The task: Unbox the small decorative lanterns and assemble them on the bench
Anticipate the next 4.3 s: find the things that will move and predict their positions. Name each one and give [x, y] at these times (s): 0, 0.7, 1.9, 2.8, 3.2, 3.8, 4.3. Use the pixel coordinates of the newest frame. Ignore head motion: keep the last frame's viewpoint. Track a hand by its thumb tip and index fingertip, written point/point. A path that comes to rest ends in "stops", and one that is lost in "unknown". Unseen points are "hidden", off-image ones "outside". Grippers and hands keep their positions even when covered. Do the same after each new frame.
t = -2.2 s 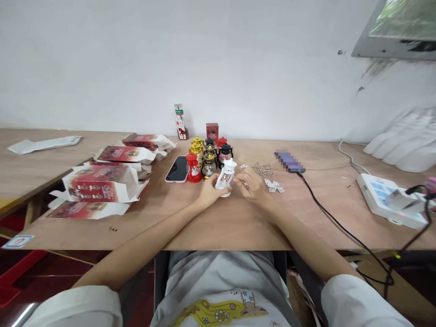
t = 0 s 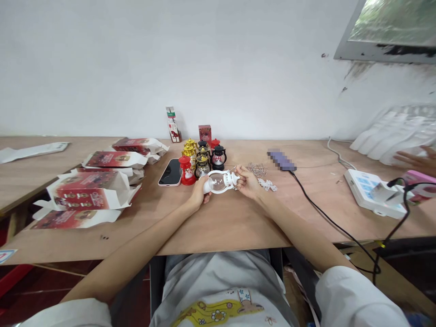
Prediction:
left hand: [208, 174]/[211, 185] [205, 171]/[209, 182] [225, 189]/[219, 177] [215, 184]/[215, 177] [216, 187]/[216, 180] stops
right hand: [234, 167]/[240, 172] [256, 153]/[259, 161] [242, 164]/[240, 165] [222, 184]/[219, 184] [222, 187]/[222, 187] [224, 188]/[224, 188] [223, 185]/[225, 187]

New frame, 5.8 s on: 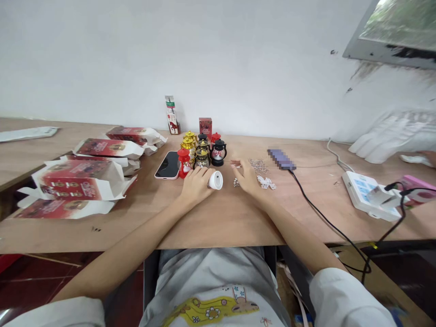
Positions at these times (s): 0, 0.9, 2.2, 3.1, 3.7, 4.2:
right hand: [233, 167]/[230, 163] [217, 184]/[216, 175] [217, 184]/[220, 184] [244, 174]/[244, 173] [218, 179]/[218, 181] [218, 185]/[219, 186]

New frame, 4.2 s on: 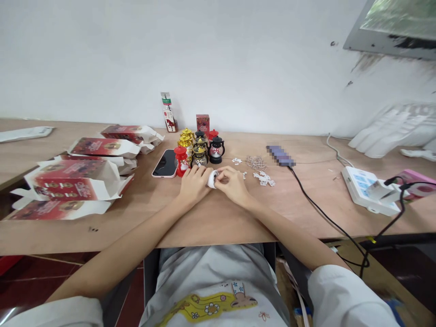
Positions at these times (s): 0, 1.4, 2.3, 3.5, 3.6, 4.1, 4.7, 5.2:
white mini lantern: [211, 178] [209, 174] [204, 175] [217, 157] stops
red printed lantern box: [203, 124] [203, 124] [203, 124] [203, 124] [203, 124] [203, 124] [201, 126] [226, 98]
left hand: [214, 179]/[211, 174] [207, 177]/[206, 169] [212, 175]/[219, 173] [228, 179]/[235, 180] [222, 181]/[227, 181] [216, 186]/[221, 183] [217, 189]/[223, 182] [216, 191]/[222, 186]
right hand: [216, 183]/[217, 184] [213, 194]/[215, 193] [220, 180]/[216, 179] [245, 164]/[239, 163] [248, 162]/[242, 161] [212, 121]/[210, 113] [204, 130]/[202, 117] [233, 113]/[247, 102]

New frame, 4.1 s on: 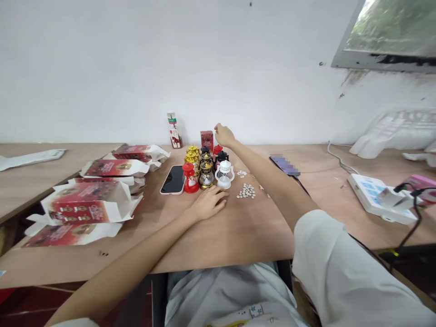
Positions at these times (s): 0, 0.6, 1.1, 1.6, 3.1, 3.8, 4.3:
red printed lantern box: [207, 140] [208, 142] [237, 120] [216, 186] [204, 180] [207, 181] [210, 181]
left hand: [225, 201]/[230, 197] [226, 203]/[232, 196] [226, 205]/[231, 200] [233, 199]/[232, 189] [202, 177]/[206, 174] [208, 180]/[205, 176] [216, 186]/[210, 181]
right hand: [217, 136]/[215, 130] [209, 145]/[207, 133] [240, 131]/[253, 120] [232, 193]/[234, 181] [243, 189]/[233, 183] [230, 194]/[229, 194] [232, 188]/[231, 189]

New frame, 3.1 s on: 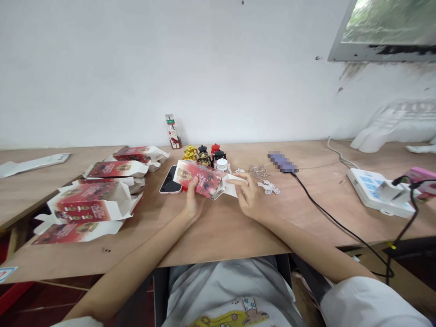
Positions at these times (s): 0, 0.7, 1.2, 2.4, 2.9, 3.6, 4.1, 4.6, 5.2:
red printed lantern box: [200, 179] [202, 179] [205, 179] hidden hidden [221, 197] [207, 205] [211, 199] [206, 190]
white mini lantern: hidden hidden hidden [232, 178] [230, 192] [230, 188] [231, 184] [231, 184] hidden
left hand: [197, 176]/[202, 173] [203, 179]/[202, 175] [211, 184]/[206, 179] unknown
right hand: [237, 186]/[227, 180] [225, 191]/[225, 191] [228, 185]/[227, 187] [239, 173]/[240, 175] [232, 181]/[237, 176] [238, 200]/[240, 180] [222, 239]/[247, 205] [231, 231]/[250, 205] [236, 222]/[233, 207]

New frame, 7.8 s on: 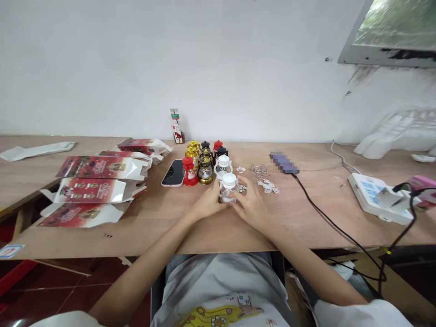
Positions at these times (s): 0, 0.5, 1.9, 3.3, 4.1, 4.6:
left hand: [232, 204]/[229, 184] [234, 202]/[235, 186] [226, 193]/[228, 185] [230, 197]/[228, 191] stops
right hand: [234, 200]/[230, 198] [235, 198]/[233, 200] [258, 175]/[261, 184] [232, 199]/[241, 192] [233, 197]/[243, 193] [233, 198]/[246, 192]

